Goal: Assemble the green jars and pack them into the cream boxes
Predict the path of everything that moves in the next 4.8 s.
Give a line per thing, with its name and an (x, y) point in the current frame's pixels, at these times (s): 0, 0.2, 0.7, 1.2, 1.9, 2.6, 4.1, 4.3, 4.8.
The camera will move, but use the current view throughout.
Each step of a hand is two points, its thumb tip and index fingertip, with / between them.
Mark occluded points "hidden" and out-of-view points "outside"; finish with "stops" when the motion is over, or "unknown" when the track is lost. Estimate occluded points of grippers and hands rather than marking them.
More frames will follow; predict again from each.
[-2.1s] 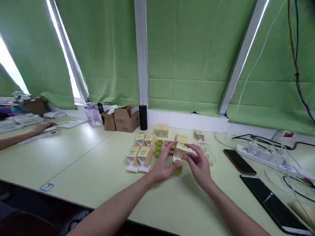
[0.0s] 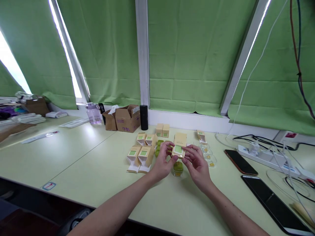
cream cardboard box: (180, 145) (180, 145) (180, 145) (178, 141) (171, 144) (174, 159) (177, 163) (178, 166) (179, 166)
clear jar with green lid: (178, 168) (178, 168) (178, 168) (178, 168) (178, 168) (187, 163) (191, 148) (185, 150) (185, 150)
left hand: (178, 156)/(174, 146) (178, 154)/(174, 147) (177, 153)/(174, 147) (176, 154)/(174, 140) (169, 150)/(166, 141) (171, 163)/(171, 148) (168, 159)/(174, 145) (168, 160)/(176, 146) (168, 161)/(177, 147)
right hand: (184, 158)/(183, 149) (185, 158)/(183, 149) (185, 158)/(182, 149) (181, 163)/(178, 150) (180, 172)/(176, 163) (190, 165)/(188, 161) (194, 151)/(195, 144) (190, 155)/(190, 146) (188, 154)/(188, 147)

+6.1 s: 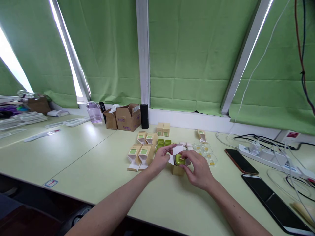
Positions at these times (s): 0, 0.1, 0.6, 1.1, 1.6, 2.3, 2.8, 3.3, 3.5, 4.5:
left hand: (169, 159)/(178, 146) (169, 159)/(178, 146) (169, 159)/(178, 146) (169, 159)/(177, 146) (170, 158)/(177, 146) (178, 156)/(177, 147) (178, 158)/(177, 149) (178, 159)/(176, 148) (177, 159)/(176, 148) (177, 159)/(177, 153)
right hand: (183, 164)/(182, 160) (184, 161)/(182, 161) (182, 159)/(180, 162) (182, 160)/(178, 163) (191, 150)/(188, 151) (188, 153)/(188, 150) (188, 155)/(188, 150) (186, 156)/(186, 151) (184, 157)/(185, 151) (181, 158)/(183, 152)

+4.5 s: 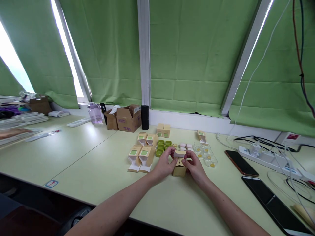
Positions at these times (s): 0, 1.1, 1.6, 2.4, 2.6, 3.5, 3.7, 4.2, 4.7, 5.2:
left hand: (177, 160)/(177, 154) (175, 158)/(179, 156) (179, 160)/(179, 156) (177, 165)/(180, 156) (176, 165)/(180, 156) (172, 156)/(174, 152) (174, 158)/(177, 152) (170, 156)/(173, 152) (167, 156)/(170, 152) (167, 156)/(171, 152)
right hand: (182, 159)/(184, 154) (184, 163)/(185, 163) (185, 166)/(185, 167) (185, 168)/(187, 171) (185, 168)/(187, 171) (190, 163)/(188, 157) (187, 169)/(185, 158) (191, 162)/(186, 155) (189, 161)/(188, 157) (185, 169)/(182, 162)

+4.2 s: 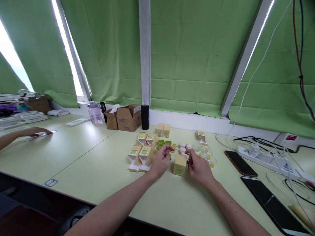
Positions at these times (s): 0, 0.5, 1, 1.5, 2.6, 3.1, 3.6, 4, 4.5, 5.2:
cream cardboard box: (180, 166) (180, 166) (179, 165) (180, 135) (174, 135) (173, 131) stops
left hand: (170, 156)/(173, 152) (166, 156)/(170, 151) (167, 156)/(171, 152) (167, 158)/(172, 154) (169, 161)/(176, 159) (170, 162)/(177, 160) (170, 163)/(177, 161) (171, 163)/(177, 163) (164, 153)/(169, 152) (157, 153)/(158, 153)
right hand: (191, 162)/(186, 155) (189, 161)/(188, 156) (184, 169)/(182, 162) (183, 135)/(183, 131) (177, 139)/(174, 137) (176, 137)/(174, 133) (177, 137)/(174, 133) (180, 143)/(177, 143) (180, 166)/(178, 164) (180, 166)/(178, 165)

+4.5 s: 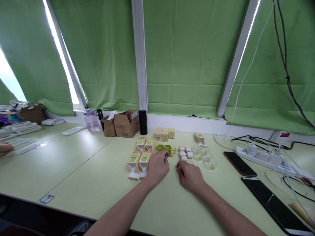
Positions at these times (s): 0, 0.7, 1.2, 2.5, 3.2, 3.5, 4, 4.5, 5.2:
green square jar lid: (160, 159) (160, 159) (161, 159) (179, 157) (179, 156) (179, 158) (180, 158) (182, 158) (181, 160)
left hand: (165, 158)/(170, 157) (158, 158)/(159, 158) (155, 161)/(158, 163) (174, 162)/(178, 153) (176, 159)/(176, 154) (176, 157)/(175, 159) (174, 157)/(174, 163) (175, 160)/(176, 157) (176, 164)/(182, 157)
right hand: (181, 170)/(179, 168) (182, 171)/(179, 169) (182, 170)/(178, 168) (185, 164)/(184, 153) (185, 164)/(184, 153) (184, 163)/(181, 154) (182, 164)/(182, 153) (185, 163)/(183, 154) (182, 161)/(180, 155)

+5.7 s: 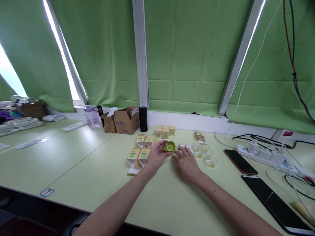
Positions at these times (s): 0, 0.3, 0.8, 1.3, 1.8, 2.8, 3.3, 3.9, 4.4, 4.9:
green square jar lid: (170, 147) (171, 148) (171, 148) (173, 150) (176, 154) (177, 155) (178, 157) (178, 158) (178, 159) (178, 156)
small yellow plastic insert: hidden hidden hidden (181, 157) (187, 154) (183, 155) (182, 158) (181, 159) (180, 158) (179, 156)
left hand: (172, 153)/(168, 142) (173, 154)/(168, 144) (173, 155)/(168, 144) (174, 157)/(171, 145) (176, 161)/(174, 149) (177, 162)/(176, 150) (178, 165)/(179, 152) (178, 166)/(179, 153) (179, 166)/(180, 154) (177, 162)/(177, 151)
right hand: (180, 164)/(173, 160) (176, 160)/(172, 157) (181, 166)/(178, 170) (184, 156)/(182, 155) (189, 150)/(187, 156) (185, 157)/(183, 154) (185, 158)/(182, 157) (184, 159)/(181, 159) (183, 159)/(180, 160) (185, 162)/(181, 155)

